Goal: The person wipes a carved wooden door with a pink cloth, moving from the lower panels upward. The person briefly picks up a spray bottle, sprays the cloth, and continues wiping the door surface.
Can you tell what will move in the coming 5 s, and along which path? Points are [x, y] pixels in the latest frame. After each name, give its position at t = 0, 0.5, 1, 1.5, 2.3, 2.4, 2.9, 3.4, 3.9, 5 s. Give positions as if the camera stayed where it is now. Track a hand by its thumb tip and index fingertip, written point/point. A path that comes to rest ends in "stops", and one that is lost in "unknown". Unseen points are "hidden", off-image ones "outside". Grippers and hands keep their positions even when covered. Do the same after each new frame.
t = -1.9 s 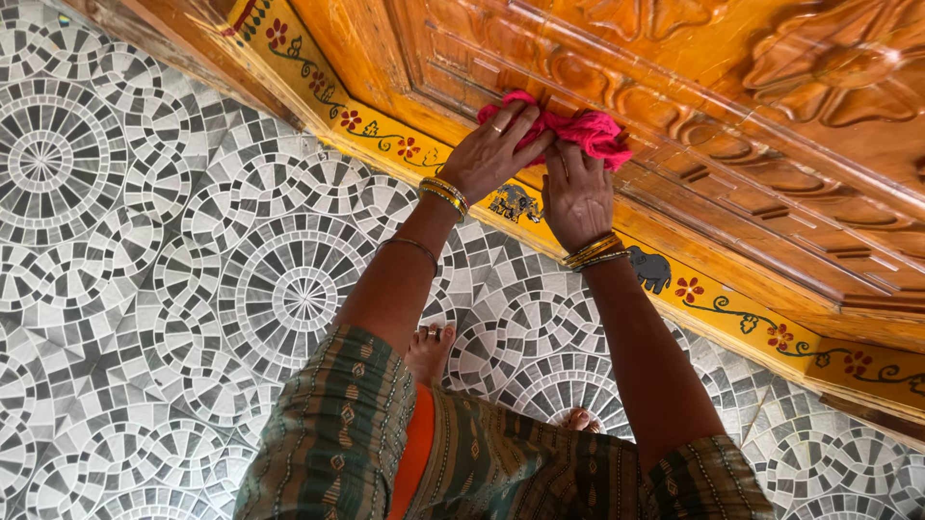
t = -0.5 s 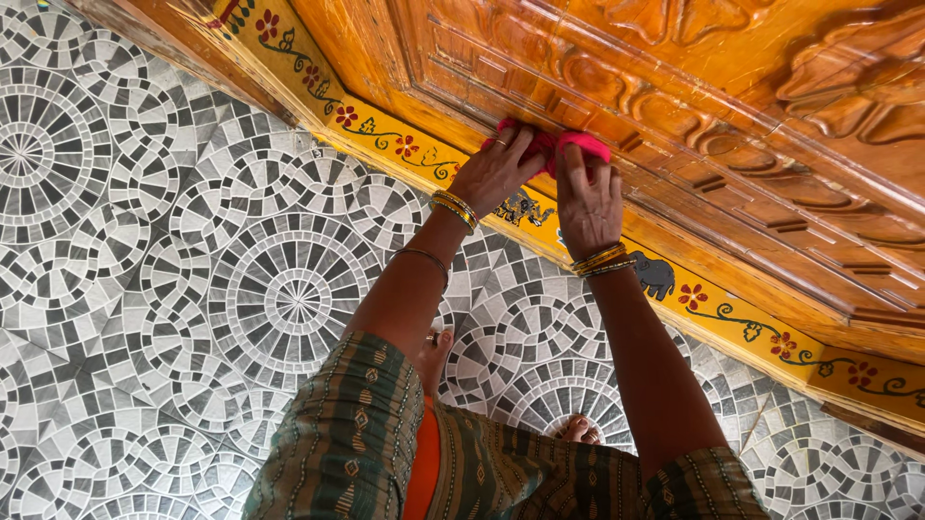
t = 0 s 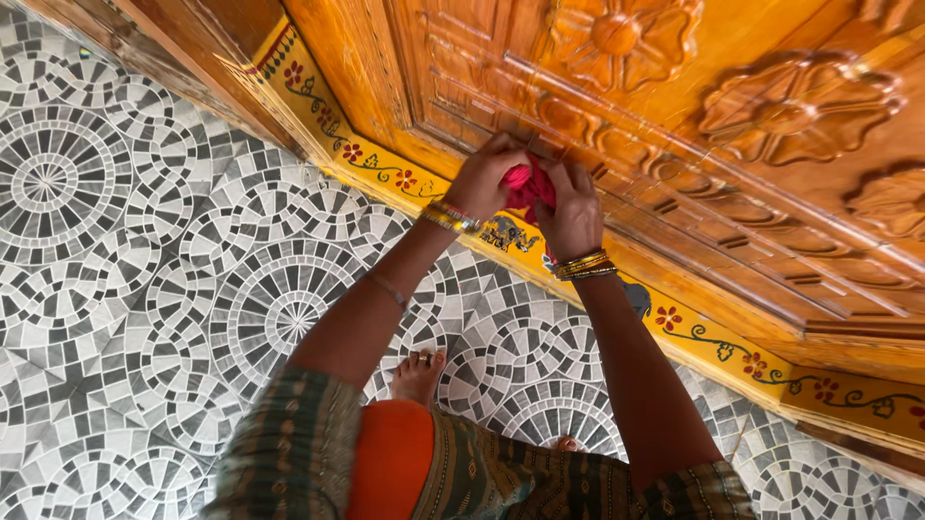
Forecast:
pink cloth: [529, 186] outside [498, 130] [499, 134] [481, 128] [473, 77] [470, 14] [470, 106] [478, 138] [502, 167]
left hand: [515, 182]/[527, 169] [498, 50]/outside [466, 162]/[479, 139] [465, 167]/[485, 139] [462, 159]/[479, 140] [449, 123]/[467, 104] [424, 72]/[443, 19] [438, 133]/[439, 97] [442, 155]/[450, 121] [478, 181]/[480, 151]
right hand: [539, 202]/[543, 159] [538, 95]/[555, 4] [508, 183]/[498, 136] [501, 184]/[498, 137] [500, 147]/[486, 122] [498, 109]/[476, 76] [460, 72]/[456, 15] [457, 156]/[450, 116] [465, 182]/[464, 159] [501, 207]/[496, 180]

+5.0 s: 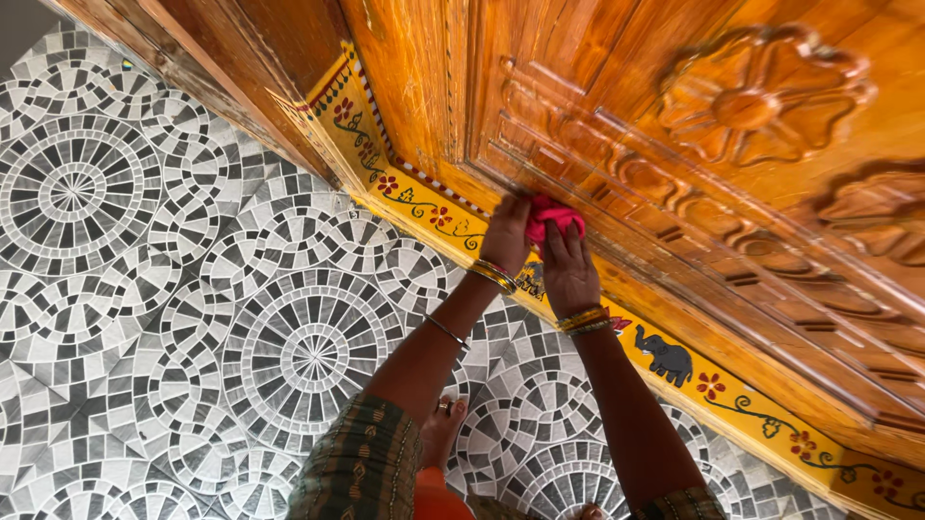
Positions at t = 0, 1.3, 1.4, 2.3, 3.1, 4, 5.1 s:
pink cloth: [554, 220] [886, 266] [836, 272] [749, 290] [746, 285] [687, 309] outside
left hand: [525, 231]/[531, 201] [777, 279]/[873, 241] [755, 287]/[833, 251] [686, 300]/[712, 273] [687, 296]/[727, 272] [693, 318]/[701, 303] outside
right hand: [549, 261]/[546, 233] [794, 297]/[862, 244] [764, 303]/[821, 256] [706, 330]/[726, 291] [710, 332]/[742, 290] [644, 309]/[657, 302] outside

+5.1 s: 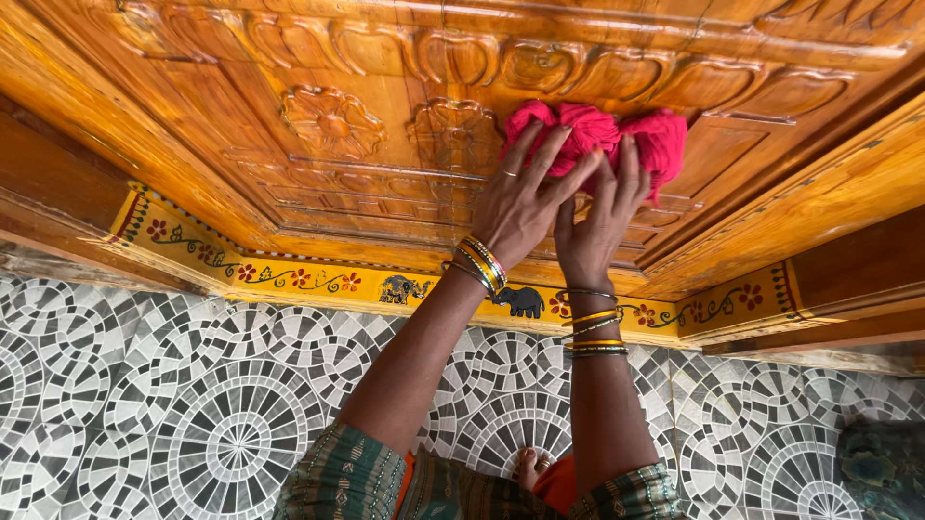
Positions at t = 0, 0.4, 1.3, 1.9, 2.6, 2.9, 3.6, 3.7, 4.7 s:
pink cloth: [593, 142] [599, 152] [545, 228] [542, 246] [497, 250] [499, 253] [587, 250] [584, 250] [658, 214]
left hand: [554, 189]/[591, 148] [557, 194]/[593, 154] [510, 258]/[533, 232] [517, 276]/[533, 256] [477, 277]/[488, 259] [478, 282]/[490, 266] [573, 287]/[607, 260] [575, 280]/[610, 250] [615, 233]/[659, 206]
right hand: [569, 188]/[602, 146] [572, 188]/[615, 142] [515, 263]/[543, 230] [523, 271]/[543, 245] [481, 282]/[496, 246] [491, 287]/[500, 254] [606, 263]/[606, 262] [609, 257]/[606, 255] [612, 237]/[663, 210]

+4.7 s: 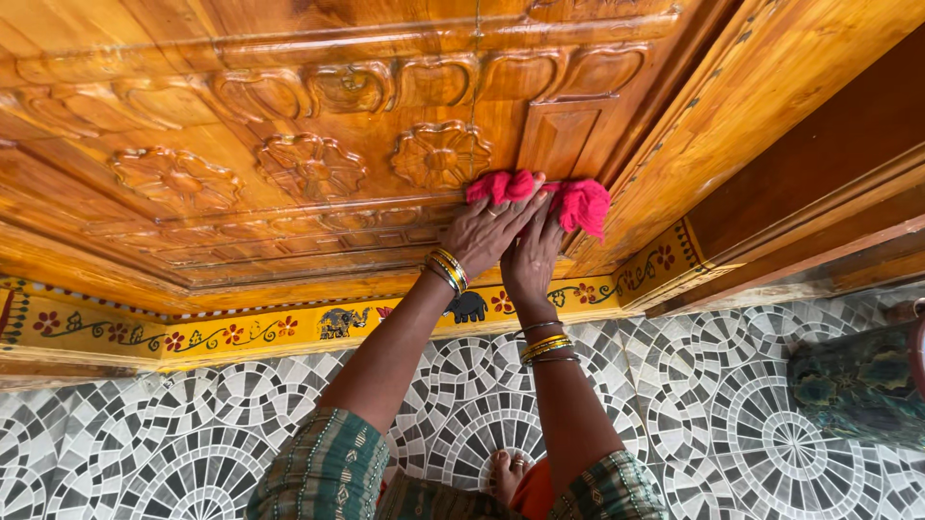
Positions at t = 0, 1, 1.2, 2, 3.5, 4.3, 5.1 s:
pink cloth: [546, 198] [535, 235] [533, 238] [484, 255] [493, 256] [738, 77] [564, 258]
left hand: [512, 225]/[543, 190] [525, 271]/[549, 237] [527, 272]/[547, 238] [520, 267]/[507, 243] [476, 244]/[454, 224] [634, 116]/[704, 64] [538, 274]/[555, 254]
right hand: [514, 229]/[549, 192] [531, 249]/[561, 228] [531, 254]/[559, 232] [498, 263]/[507, 253] [516, 256]/[518, 219] [631, 135]/[695, 86] [545, 262]/[553, 256]

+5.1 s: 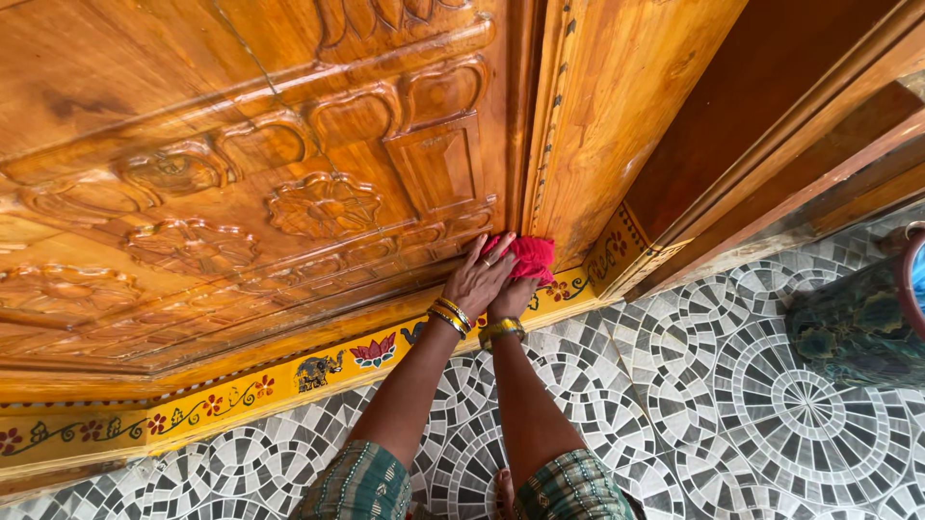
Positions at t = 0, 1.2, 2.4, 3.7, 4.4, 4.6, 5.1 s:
pink cloth: [526, 257] [471, 280] [598, 325] outside outside outside outside
left hand: [499, 281]/[514, 256] [413, 280]/[459, 266] [581, 298]/[594, 285] outside outside outside outside
right hand: [509, 264]/[519, 255] [493, 270]/[489, 249] [625, 341]/[628, 321] outside outside outside outside

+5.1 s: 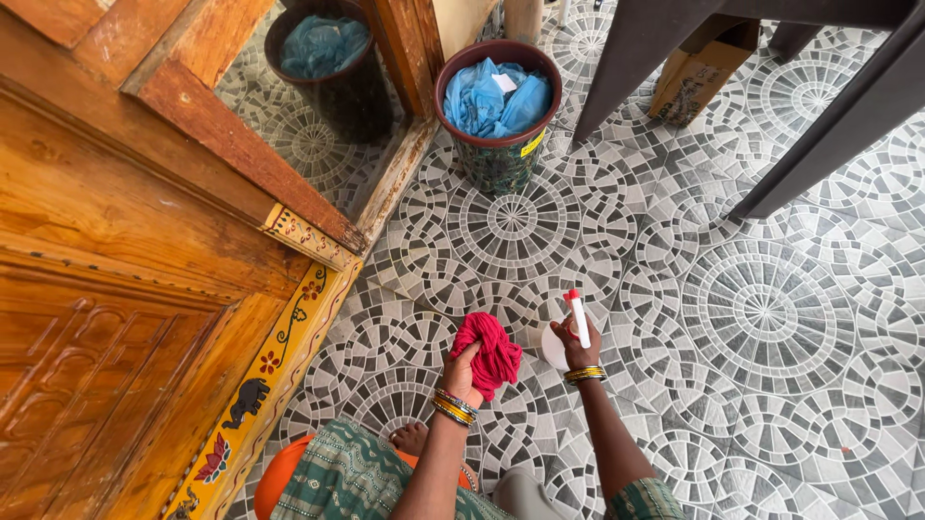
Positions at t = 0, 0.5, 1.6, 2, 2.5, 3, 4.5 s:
pink cloth: [487, 352] [497, 354] [458, 390] [392, 355] [392, 352] [397, 352] [287, 399]
white spray bottle with red nozzle: [567, 335] [553, 346] [409, 478] [480, 441] [488, 429] [497, 410] [539, 389]
left hand: [479, 339]/[480, 327] [498, 341]/[494, 331] [451, 372]/[464, 361] [359, 350]/[377, 325] [369, 345]/[378, 327] [377, 343]/[385, 326] [238, 408]/[256, 373]
right hand: [552, 324]/[564, 326] [542, 333]/[557, 334] [429, 489]/[393, 431] [463, 430]/[461, 411] [464, 416]/[460, 391] [478, 398]/[463, 365] [400, 356]/[398, 317]

